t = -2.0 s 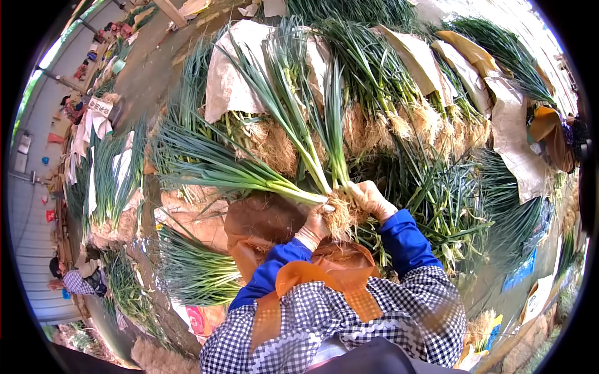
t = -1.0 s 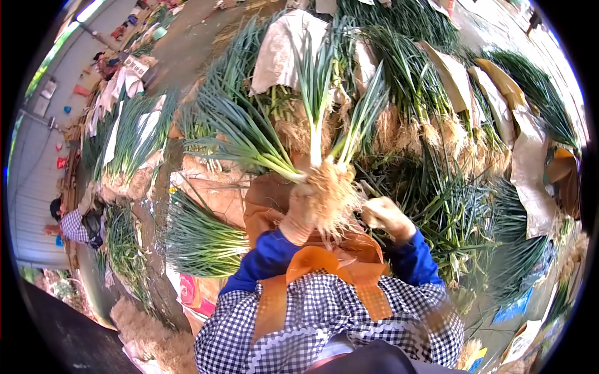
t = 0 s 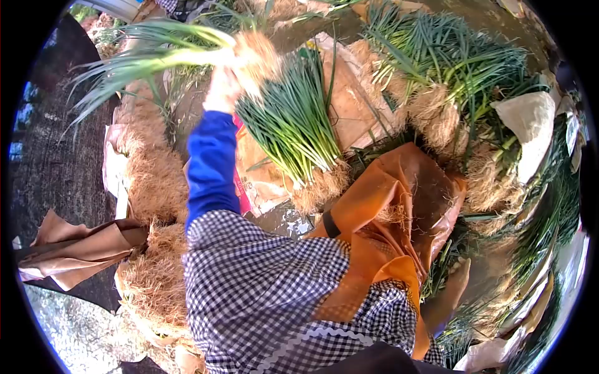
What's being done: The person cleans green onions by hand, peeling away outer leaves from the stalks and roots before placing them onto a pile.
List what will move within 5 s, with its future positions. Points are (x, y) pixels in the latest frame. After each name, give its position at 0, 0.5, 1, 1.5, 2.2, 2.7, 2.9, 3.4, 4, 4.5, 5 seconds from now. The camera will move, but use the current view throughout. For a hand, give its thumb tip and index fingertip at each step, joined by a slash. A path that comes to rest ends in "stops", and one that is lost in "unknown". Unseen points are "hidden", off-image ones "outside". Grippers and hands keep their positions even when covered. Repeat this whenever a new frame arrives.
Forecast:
bunch of green onions: hidden hidden hidden (522, 261) (500, 239) stops
right hand: (470, 259)/(460, 260) (456, 256)/(448, 258) (436, 274)/(434, 276) (510, 270)/(506, 267) (453, 306)/(450, 311) (477, 246)/(475, 244) (459, 281)/(453, 284) (481, 240)/(477, 236) (461, 257)/(456, 259) (480, 252)/(474, 255) (452, 285)/(452, 288)

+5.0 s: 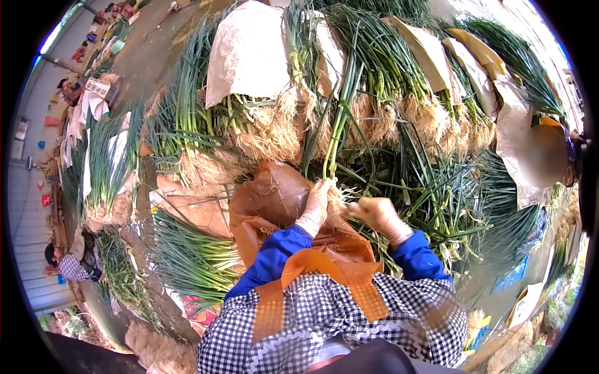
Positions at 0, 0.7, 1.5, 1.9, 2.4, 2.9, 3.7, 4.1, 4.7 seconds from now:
bunch of green onions: (339, 126) (335, 131) (279, 108) (307, 105) (311, 98) (317, 117) (334, 138) (329, 135) (329, 131)
left hand: (330, 179)/(334, 181) (329, 185)/(333, 179) (310, 167)/(311, 155) (314, 168)/(320, 164) (317, 167)/(325, 161) (316, 171)/(326, 183) (349, 193)/(350, 189) (337, 187)/(339, 185) (341, 192)/(335, 189)
right hand: (357, 213)/(364, 211) (363, 224)/(364, 220) (366, 137)/(373, 133) (335, 125)/(330, 137) (373, 89)/(386, 86) (358, 196)/(356, 190) (355, 155)/(353, 161) (374, 196)/(377, 203) (342, 145)/(353, 150)

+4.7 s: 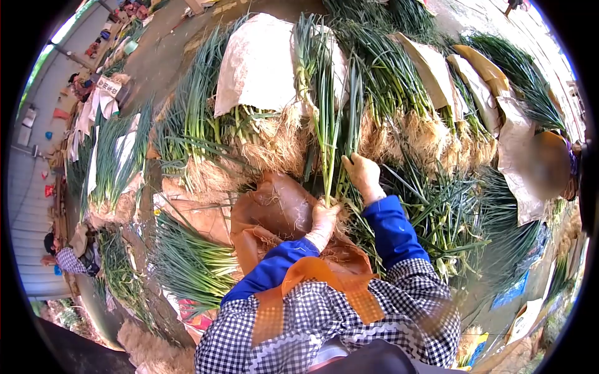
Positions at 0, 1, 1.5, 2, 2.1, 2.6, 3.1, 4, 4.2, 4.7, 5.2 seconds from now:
bunch of green onions: (331, 145) (331, 146) (339, 151) (340, 154) (331, 149) (334, 149) (333, 151) (334, 149) (340, 148) (340, 152) (351, 157)
left hand: (340, 204)/(335, 201) (337, 203)/(341, 199) (346, 201)/(357, 202) (350, 204)/(355, 205) (342, 197)/(344, 196) (339, 203)/(346, 195) (335, 208)/(344, 210) (339, 201)/(340, 194) (343, 203)/(347, 196) (352, 212)/(351, 205) (350, 226)/(358, 218)
right hand: (343, 159)/(354, 164) (340, 170)/(348, 180) (391, 206)/(386, 218) (375, 198)/(374, 218) (385, 211)/(383, 234) (345, 196)/(337, 197) (338, 193)/(332, 191) (349, 239)/(353, 244) (357, 188)/(352, 188) (345, 188)/(342, 191) (353, 221)/(355, 220)

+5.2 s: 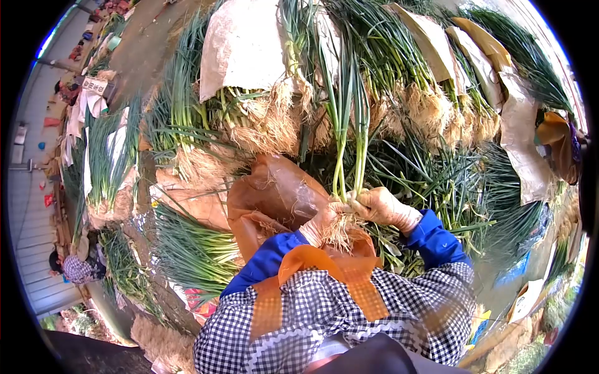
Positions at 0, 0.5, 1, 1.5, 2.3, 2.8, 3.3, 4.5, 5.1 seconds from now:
bunch of green onions: (348, 136) (341, 131) (331, 122) (337, 121) (287, 104) (317, 121) (328, 130) (331, 128) (315, 111)
left hand: (350, 210)/(359, 202) (345, 195)/(352, 182) (333, 176)/(345, 174) (335, 182)/(349, 176) (319, 163)/(322, 156) (358, 182)/(358, 175) (343, 179)/(342, 176) (343, 183)/(345, 177) (334, 178)/(342, 159)
right hand: (354, 205)/(356, 204) (367, 190)/(366, 187) (383, 165)/(384, 171) (348, 130)/(344, 135) (421, 92)/(428, 97) (357, 174)/(352, 169) (366, 199)/(367, 196) (346, 160)/(347, 161) (407, 86)/(413, 89)

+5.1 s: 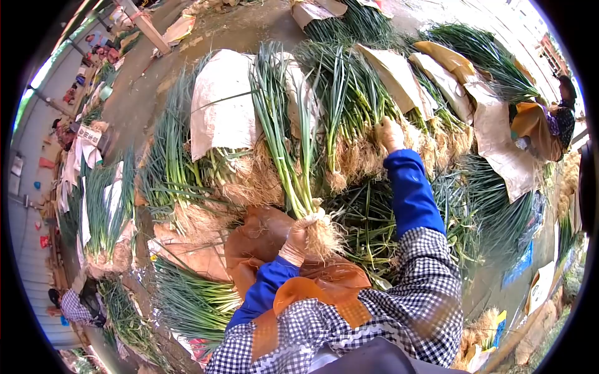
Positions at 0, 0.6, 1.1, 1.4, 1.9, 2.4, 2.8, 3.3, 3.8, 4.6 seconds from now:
bunch of green onions: (292, 164) (292, 161) (310, 177) (310, 179) (315, 178) (309, 178) (309, 178) (318, 181) (298, 185) (291, 180)
left hand: (315, 219)/(321, 202) (319, 217)/(318, 208) (333, 227)/(329, 219) (329, 227)/(325, 219) (333, 228)/(328, 221) (329, 225)/(324, 218) (328, 226)/(324, 219) (337, 232)/(336, 227) (309, 233)/(315, 233) (321, 228)/(320, 223)
right hand: (374, 125)/(381, 126) (367, 124)/(371, 124) (386, 213)/(394, 204) (329, 202)/(339, 205) (336, 202)/(343, 188) (368, 261)/(370, 255) (333, 191)/(336, 189) (339, 195)/(336, 203) (424, 220)/(427, 223) (354, 228)/(359, 222)

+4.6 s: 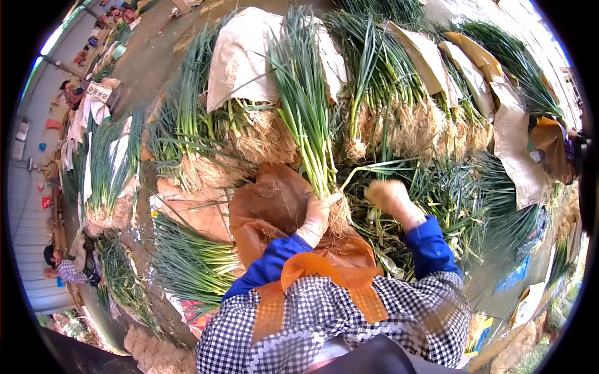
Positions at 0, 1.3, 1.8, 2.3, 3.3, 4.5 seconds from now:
bunch of green onions: (313, 140) (318, 142) (314, 141) (315, 142) (322, 140) (296, 150)
right hand: (371, 200)/(376, 195) (345, 189)/(354, 193) (338, 181)/(338, 185) (369, 203)/(367, 209) (344, 166)/(340, 158) (383, 180)/(388, 185)

